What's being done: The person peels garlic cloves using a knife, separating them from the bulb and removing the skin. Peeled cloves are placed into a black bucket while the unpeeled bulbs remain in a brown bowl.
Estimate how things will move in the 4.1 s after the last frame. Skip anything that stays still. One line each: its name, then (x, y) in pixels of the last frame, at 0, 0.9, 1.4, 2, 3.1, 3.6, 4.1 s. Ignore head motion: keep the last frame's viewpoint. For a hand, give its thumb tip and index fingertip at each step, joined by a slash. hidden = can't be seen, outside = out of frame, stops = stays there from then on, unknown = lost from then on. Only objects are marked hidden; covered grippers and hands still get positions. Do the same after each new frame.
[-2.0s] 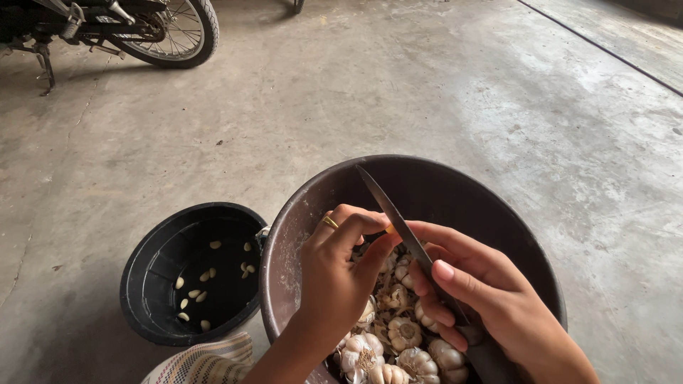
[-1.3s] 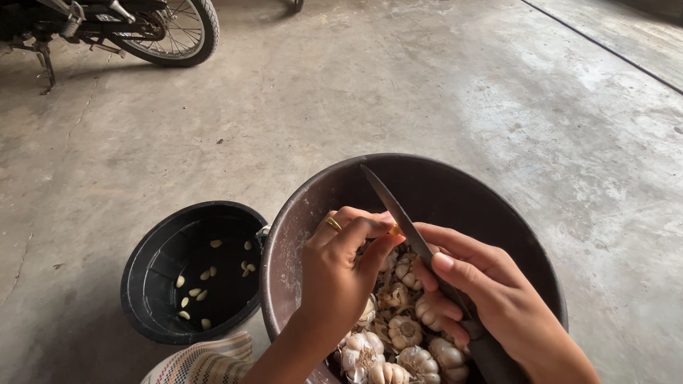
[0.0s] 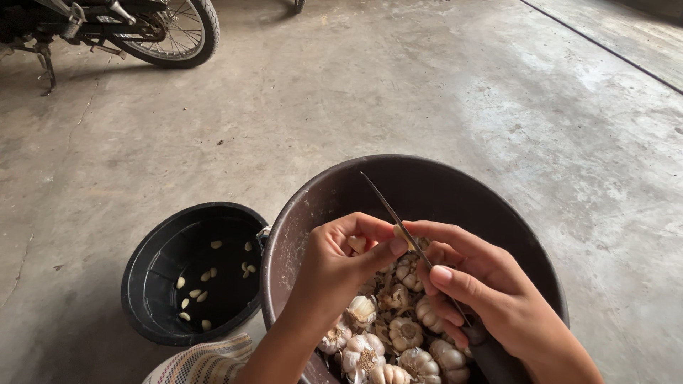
black-handled knife: (438, 276) (449, 272) (445, 274) (440, 276) (453, 272) (452, 271) (437, 279)
small garlic clove: (402, 234) (399, 228) (399, 227) (393, 224) (396, 223) (396, 223) (397, 233)
left hand: (402, 241)/(396, 238) (399, 237)/(392, 233) (396, 236)/(392, 233) (392, 231)/(388, 225) (396, 236)/(394, 224) (397, 237)/(396, 219) (403, 245)/(393, 230)
right hand: (437, 266)/(405, 231) (453, 257)/(412, 227) (448, 257)/(405, 231) (440, 262)/(409, 236) (456, 252)/(419, 228) (453, 252)/(413, 226) (437, 265)/(406, 234)

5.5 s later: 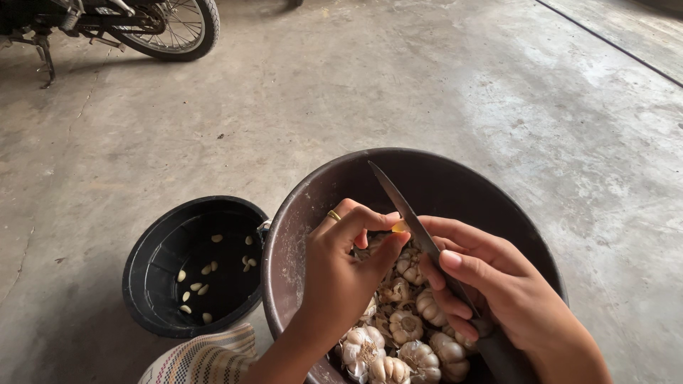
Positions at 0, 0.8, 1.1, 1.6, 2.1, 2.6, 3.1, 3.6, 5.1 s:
black-handled knife: (446, 270) (448, 267) (450, 266) (465, 261) (437, 272) (442, 269) (461, 262) (459, 263) (447, 275)
small garlic clove: (399, 227) (402, 226) (401, 222) (389, 215) (396, 224) (402, 222) (395, 218) (390, 217) hidden
left hand: (406, 234)/(399, 224) (405, 229)/(396, 224) (408, 233)/(399, 223) (396, 223)/(391, 216) (397, 225)/(391, 227) (398, 224)/(390, 225) (396, 221)/(385, 224) (394, 222)/(382, 216) (400, 241)/(390, 234)
right hand: (448, 253)/(414, 228) (451, 247)/(408, 224) (454, 246)/(413, 223) (458, 226)/(424, 199) (436, 257)/(408, 228) (440, 250)/(410, 225) (455, 233)/(425, 211) (451, 235)/(424, 219) (448, 257)/(413, 235)

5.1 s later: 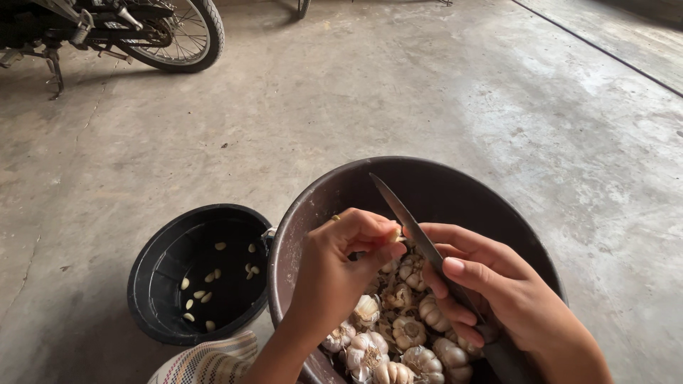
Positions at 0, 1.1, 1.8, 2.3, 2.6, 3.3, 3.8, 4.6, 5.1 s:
black-handled knife: (448, 277) (448, 275) (455, 271) (444, 273) (460, 268) (451, 274) (449, 276) (443, 281) (450, 274)
left hand: (403, 244)/(393, 238) (407, 235)/(402, 224) (395, 236)/(391, 210) (401, 239)/(396, 226) (398, 237)/(395, 225) (403, 241)/(394, 218) (399, 235)/(397, 222) (399, 243)/(393, 230) (395, 239)/(394, 223)
right hand: (449, 260)/(415, 239) (451, 252)/(418, 233) (453, 250)/(428, 235) (440, 252)/(406, 229) (452, 239)/(419, 216) (448, 254)/(418, 221) (447, 259)/(412, 223) (446, 268)/(410, 233) (455, 259)/(420, 231)

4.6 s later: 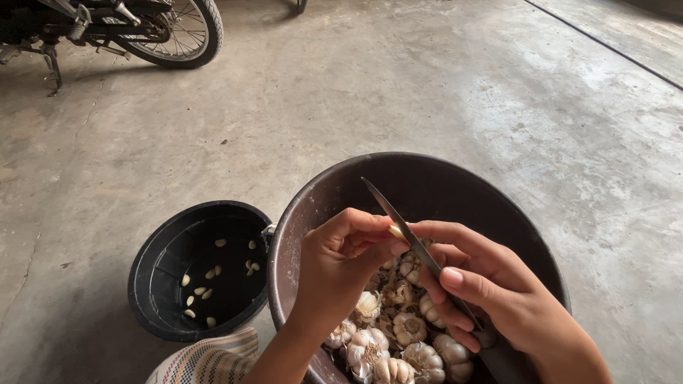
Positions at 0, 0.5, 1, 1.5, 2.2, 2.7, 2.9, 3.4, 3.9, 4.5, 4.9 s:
black-handled knife: (442, 281) (449, 273) (470, 264) (442, 274) (453, 266) (444, 271) (443, 273) (443, 274) (452, 272) (443, 275) (449, 273)
left hand: (398, 242)/(392, 229) (394, 238)/(392, 222) (394, 236)/(394, 217) (396, 240)/(386, 208) (396, 238)/(390, 215) (391, 242)/(388, 223) (388, 239)/(389, 219) (396, 239)/(394, 201) (395, 238)/(391, 210) (400, 243)/(394, 223) (398, 240)/(391, 220)
right hand: (445, 267)/(408, 233) (454, 258)/(419, 231) (463, 235)/(436, 199) (438, 255)/(405, 222) (453, 248)/(431, 212) (443, 254)/(417, 229) (443, 257)/(417, 231) (445, 259)/(412, 239) (446, 240)/(429, 235) (444, 256)/(407, 229) (448, 251)/(412, 224)

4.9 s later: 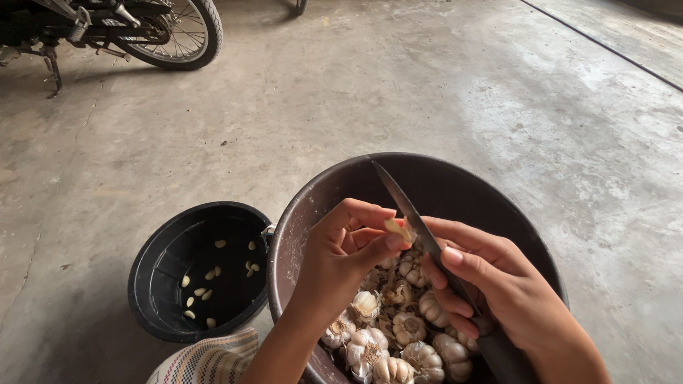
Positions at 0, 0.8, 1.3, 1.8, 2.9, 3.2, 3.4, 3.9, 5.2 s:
black-handled knife: (448, 271) (463, 265) (468, 265) (458, 272) (499, 240) (495, 242) (498, 244) (492, 250) (448, 225)
partly opened garlic bulb: (365, 306) (365, 306) (365, 306) (365, 306) (365, 306) (377, 312) (386, 303) (410, 279) (424, 236)
left hand: (397, 239)/(390, 219) (404, 243)/(395, 235) (403, 247)/(405, 232) (393, 236)/(381, 217) (389, 264)/(386, 240) (388, 298)/(384, 284) (371, 321)/(372, 307) (400, 272)/(407, 264) (408, 196)/(418, 212)
right hand: (447, 249)/(411, 223) (462, 236)/(426, 212) (463, 234)/(432, 207) (447, 237)/(428, 226) (492, 196)/(484, 183) (486, 198)/(478, 184) (488, 200)/(479, 183) (481, 205)/(465, 180) (416, 241)/(416, 216)

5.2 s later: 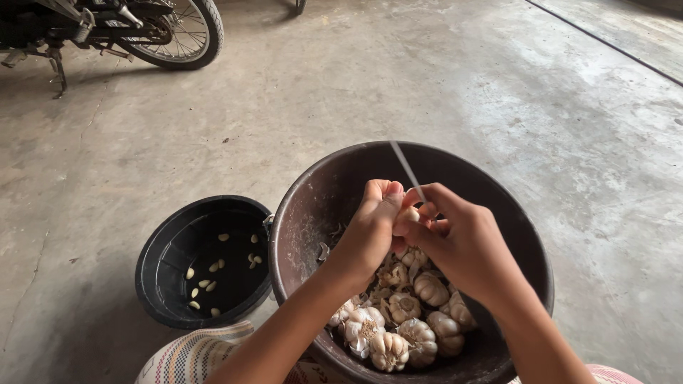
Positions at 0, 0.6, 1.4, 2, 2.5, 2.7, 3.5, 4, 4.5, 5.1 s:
black-handled knife: (429, 209) (463, 219) (463, 236) (439, 249) (427, 247) (427, 247) (430, 245) (428, 245) (433, 243) (464, 233)
partly opened garlic bulb: (407, 219) (418, 210) (371, 289) stops
plump garlic clove: hidden (429, 210) (420, 221) (380, 195) (384, 199) (387, 201) (387, 200) (385, 199) (385, 196) (353, 175)
left hand: (392, 182)/(404, 198) (399, 189)/(410, 198) (438, 241)/(425, 208) (391, 203)/(384, 182) (396, 207)/(393, 189) (397, 211)/(392, 198) (396, 210)/(388, 198) (398, 210)/(385, 200) (393, 208)/(387, 188) (348, 179)/(354, 168)
right hand: (399, 224)/(400, 201) (437, 192)/(424, 207) (434, 206)/(422, 208) (439, 210)/(419, 215) (420, 218)/(396, 202) (422, 218)/(394, 202) (426, 216)/(395, 199) (428, 217)/(394, 201) (433, 212)/(396, 195) (462, 192)/(439, 171)

